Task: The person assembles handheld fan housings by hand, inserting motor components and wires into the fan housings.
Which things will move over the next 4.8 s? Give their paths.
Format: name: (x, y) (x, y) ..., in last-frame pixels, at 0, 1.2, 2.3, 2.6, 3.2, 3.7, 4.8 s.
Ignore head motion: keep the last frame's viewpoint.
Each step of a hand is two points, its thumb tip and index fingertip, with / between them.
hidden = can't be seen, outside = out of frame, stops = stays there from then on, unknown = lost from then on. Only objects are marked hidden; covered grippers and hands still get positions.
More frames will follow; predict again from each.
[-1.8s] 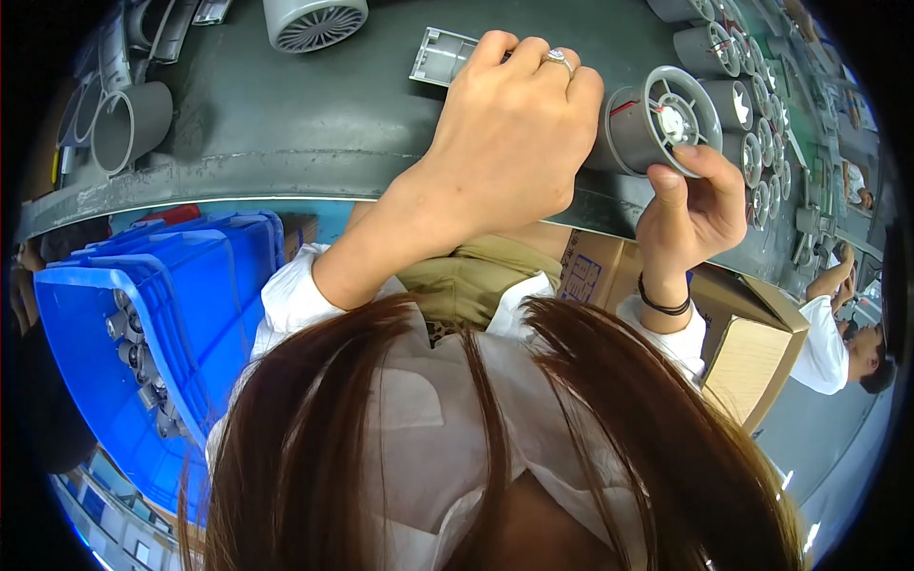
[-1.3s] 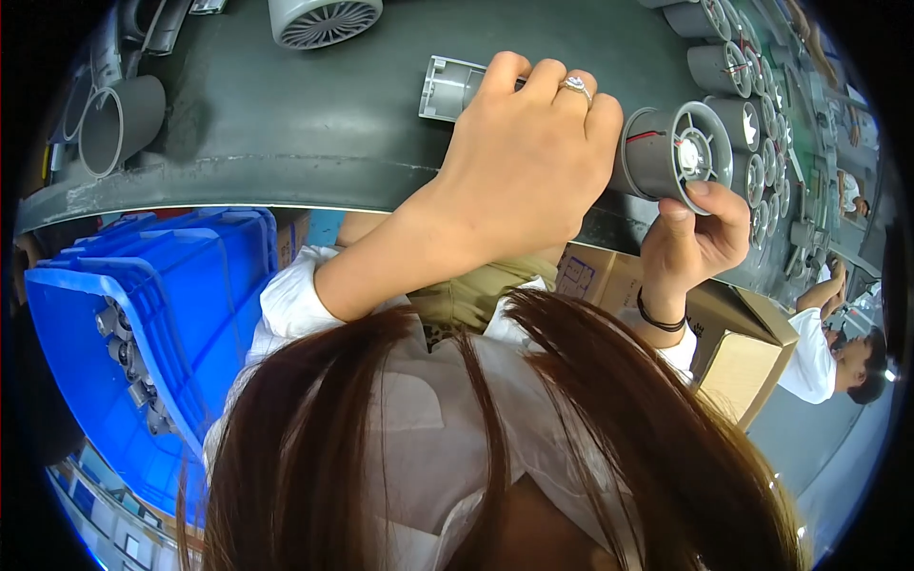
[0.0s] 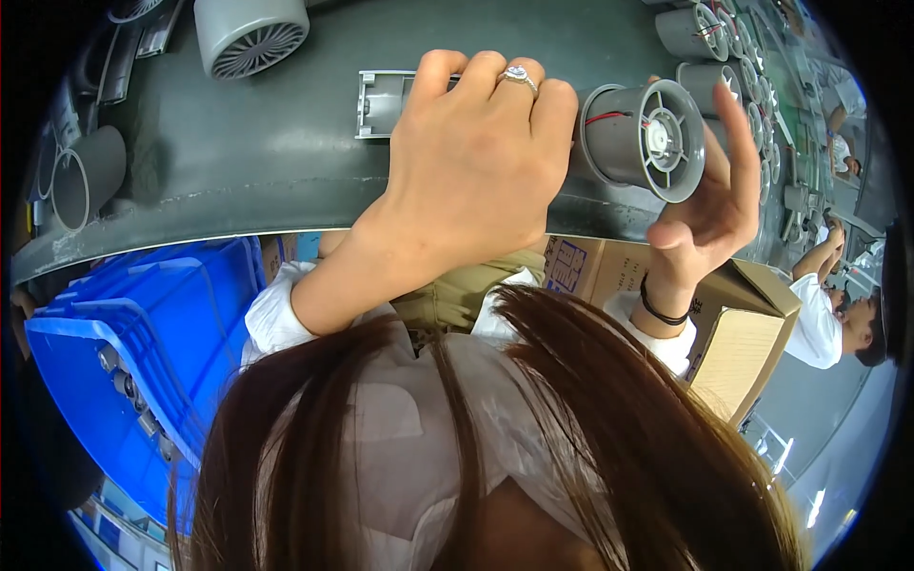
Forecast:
gray fan housing with handle: (514, 117) (495, 129) (488, 124) (488, 128) (532, 159) (537, 157) (529, 134)
gray cylindrical fan motor with wires: (647, 138) (641, 147) (609, 156) (605, 158) (620, 208) (618, 211) (608, 130)
left hand: (535, 139)/(540, 118) (542, 149)/(546, 119) (507, 178)/(514, 152) (503, 184)/(503, 166) (512, 201)/(485, 196) (509, 195)/(484, 195) (471, 183)/(472, 178)
right hand: (655, 228)/(699, 97) (626, 197)/(672, 66) (605, 232)/(643, 105) (601, 230)/(642, 110) (550, 291)/(666, 182) (526, 287)/(667, 186) (563, 197)/(632, 97)

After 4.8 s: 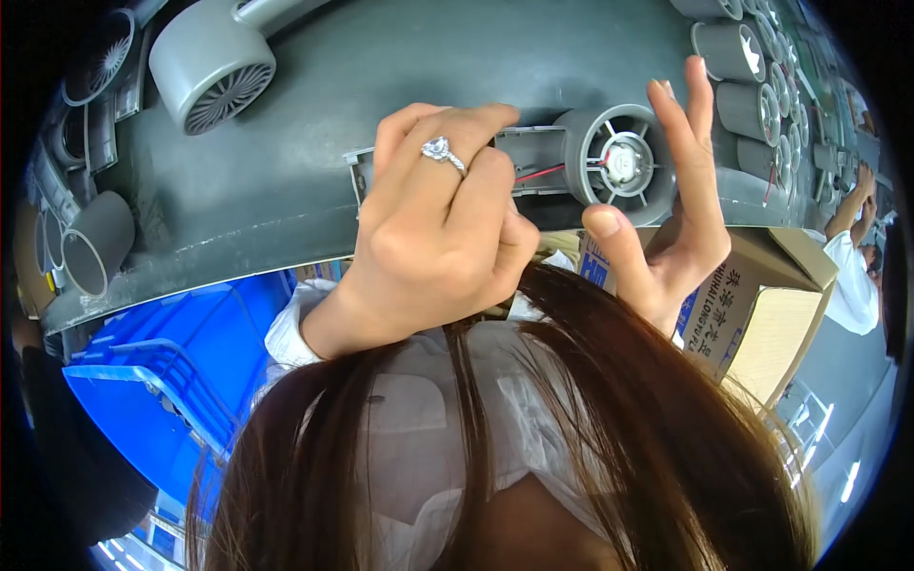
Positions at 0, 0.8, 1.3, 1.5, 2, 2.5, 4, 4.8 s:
gray fan housing with handle: (528, 164) (837, 455) (657, 2) hidden hidden hidden hidden hidden
gray cylindrical fan motor with wires: (623, 163) (869, 411) outside hidden hidden hidden hidden hidden
gray fan housing with handle: (240, 31) (240, 31) (240, 31) (240, 31) (240, 31) outside (517, 119) (556, 118)
left hand: (483, 191)/(483, 189) (467, 189)/(462, 179) outside/(373, 1) unknown
right hand: (582, 202)/(649, 76) (577, 201)/(635, 99) (607, 150)/(636, 100) (594, 159)/(614, 122) (581, 154)/(599, 125) (610, 153)/(606, 118) outside (659, 18)/outside

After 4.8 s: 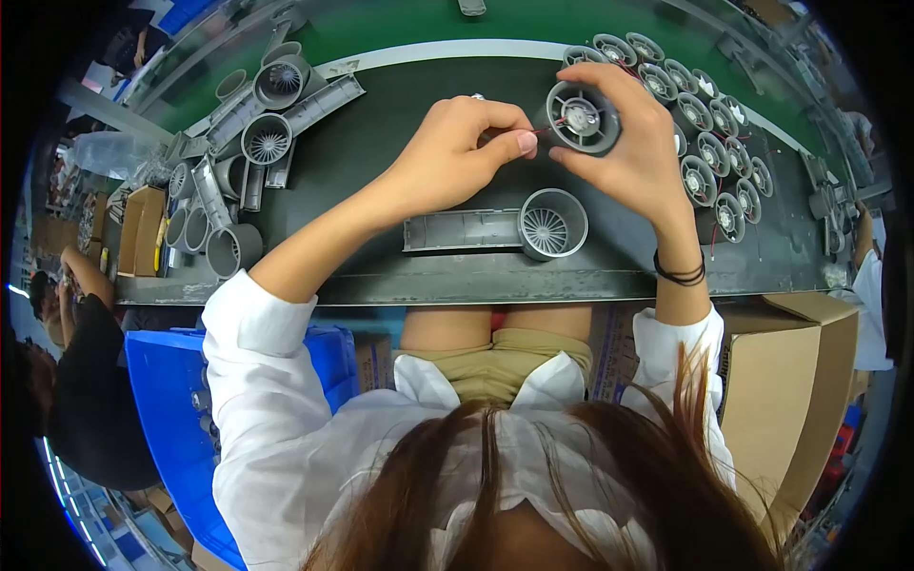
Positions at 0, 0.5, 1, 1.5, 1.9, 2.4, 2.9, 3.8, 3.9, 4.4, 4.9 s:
gray fan housing with handle: (500, 228) (500, 228) (500, 228) (500, 228) (500, 228) (500, 228) (500, 228) (500, 228) (509, 229) (521, 235) (527, 232)
gray cylindrical fan motor with wires: (581, 117) (628, 222) (608, 255) (601, 268) (606, 273) (610, 283) (611, 273) (634, 242) (635, 236) (598, 218) (579, 212)
left hand: (528, 143)/(521, 145) (529, 214)/(519, 257) (531, 252)/(535, 271) (528, 271)/(531, 286) (528, 277)/(534, 292) (528, 272)/(532, 288) (528, 268)/(519, 296) (488, 254)/(475, 237) (479, 248)/(468, 230) (515, 257)/(511, 224) (527, 250)/(525, 226)
right hand: (567, 146)/(567, 77) (570, 241)/(616, 182) (556, 296)/(599, 248) (550, 302)/(590, 267) (563, 296)/(597, 263) (559, 313)/(587, 275) (564, 306)/(597, 264) (600, 259)/(619, 228) (605, 254)/(618, 223) (583, 241)/(573, 207) (568, 245)/(562, 209)

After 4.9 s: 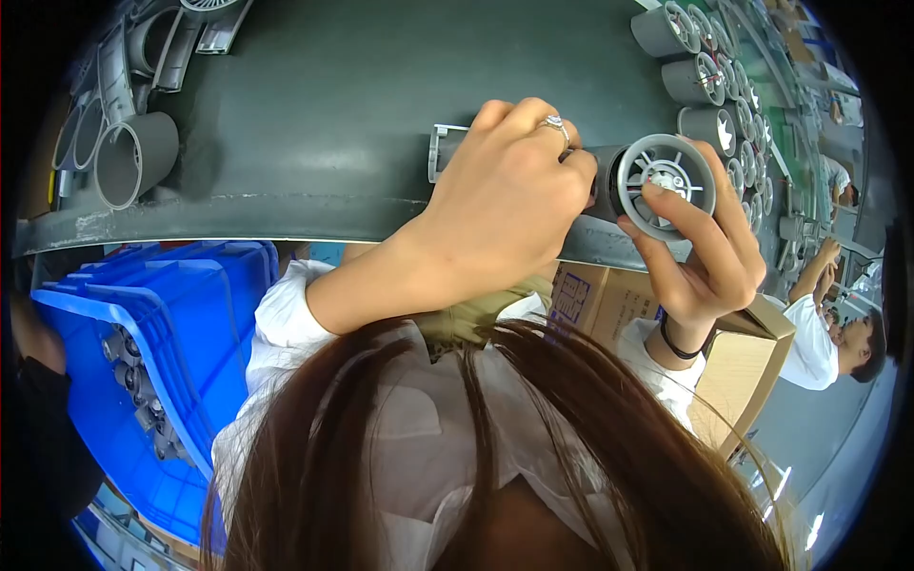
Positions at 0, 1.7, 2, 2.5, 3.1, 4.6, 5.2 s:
gray fan housing with handle: (557, 168) (557, 162) (557, 155) (544, 168) (538, 180) (553, 186) (560, 197)
gray cylindrical fan motor with wires: (663, 186) (661, 185) (658, 183) (652, 187) (642, 205) (622, 160) (637, 192)
left hand: (568, 197)/(578, 169) (564, 176)/(564, 165) (559, 169)/(557, 158) (549, 171)/(550, 167) (544, 190)/(555, 177) (503, 228)/(504, 219) (467, 217)/(496, 211)
right hand: (632, 214)/(659, 180) (660, 220)/(674, 173) (648, 209)/(673, 163) (636, 214)/(664, 170) (619, 247)/(642, 195) (594, 238)/(638, 144) (583, 227)/(631, 151)

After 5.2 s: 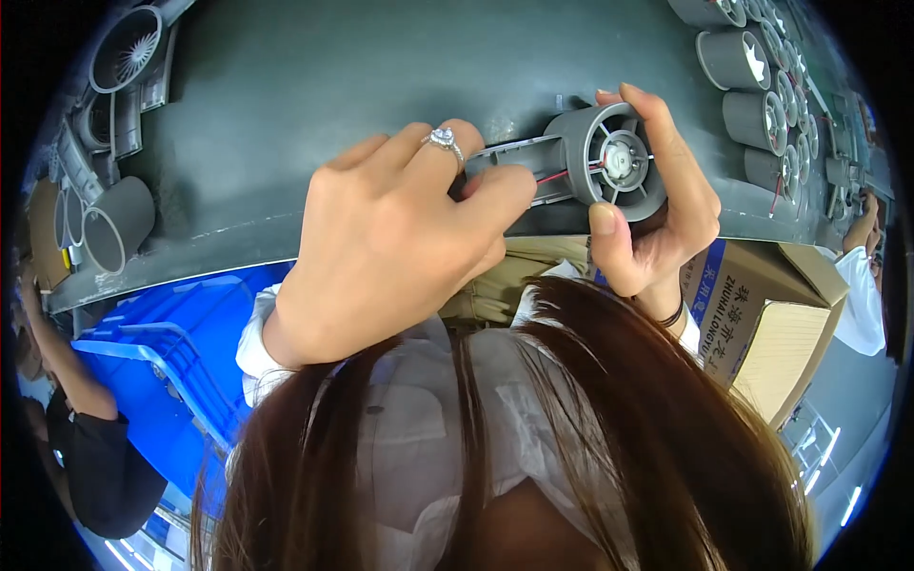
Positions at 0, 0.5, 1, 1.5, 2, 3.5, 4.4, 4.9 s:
gray fan housing with handle: (531, 171) (562, 178) (561, 177) (577, 160) outside hidden hidden hidden
gray cylindrical fan motor with wires: (618, 160) (655, 166) (650, 165) (667, 152) hidden hidden hidden hidden
gray fan housing with handle: (143, 36) (143, 36) (143, 36) (143, 36) (143, 36) outside (452, 190) (476, 137)
left hand: (447, 202)/(472, 193) (450, 194)/(468, 178) (478, 188)/(484, 178) (470, 155)/(458, 161) outside unknown
right hand: (588, 194)/(635, 90) (596, 193)/(632, 88) (594, 194)/(632, 90) (579, 183)/(639, 85) (587, 165)/(626, 99) (597, 155)/(619, 102) (527, 197)/(553, 106) (606, 141)/(607, 64)

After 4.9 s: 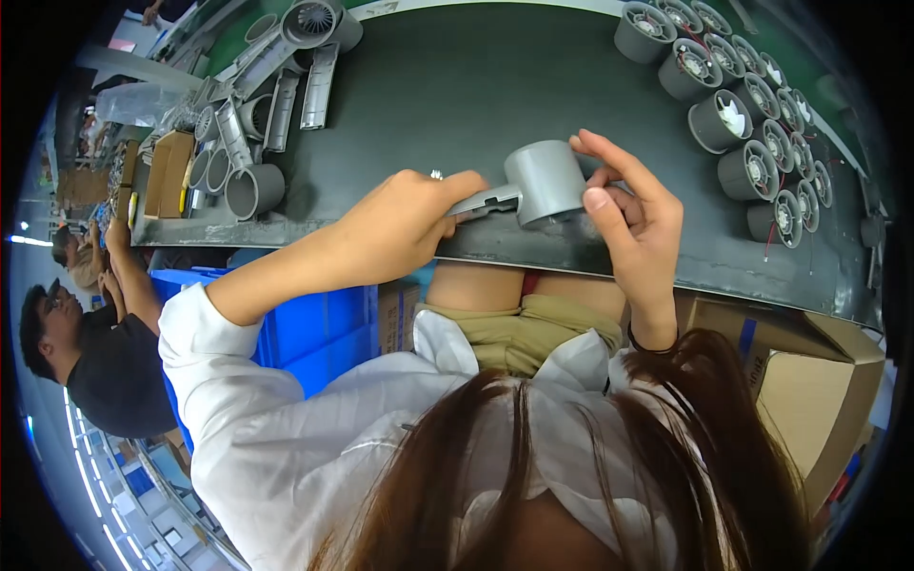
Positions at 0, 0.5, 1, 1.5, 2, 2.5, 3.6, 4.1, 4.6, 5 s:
gray fan housing with handle: (503, 197) (522, 144) stops
gray cylindrical fan motor with wires: (720, 120) (720, 120) (697, 126) (659, 139) (658, 144) (713, 199) (644, 193) (606, 175) (605, 183) (603, 191)
left hand: (459, 211)/(472, 196) (506, 147)/(471, 183) (468, 93)/(452, 113) (577, 166)/(589, 75) (615, 183)/(616, 106) (649, 153)/(678, 119) (548, 181)/(565, 190) (535, 187)/(533, 192) (527, 195)/(527, 205) (520, 191)/(507, 219)
right hand: (581, 194)/(580, 138) (710, 146)/(721, 109) (694, 135)/(701, 96) (657, 178)/(665, 158) (651, 173)/(661, 100) (772, 217)/(709, 121) (583, 290)/(636, 105) (553, 231)/(590, 138) (565, 240)/(594, 173) (561, 231)/(603, 183)

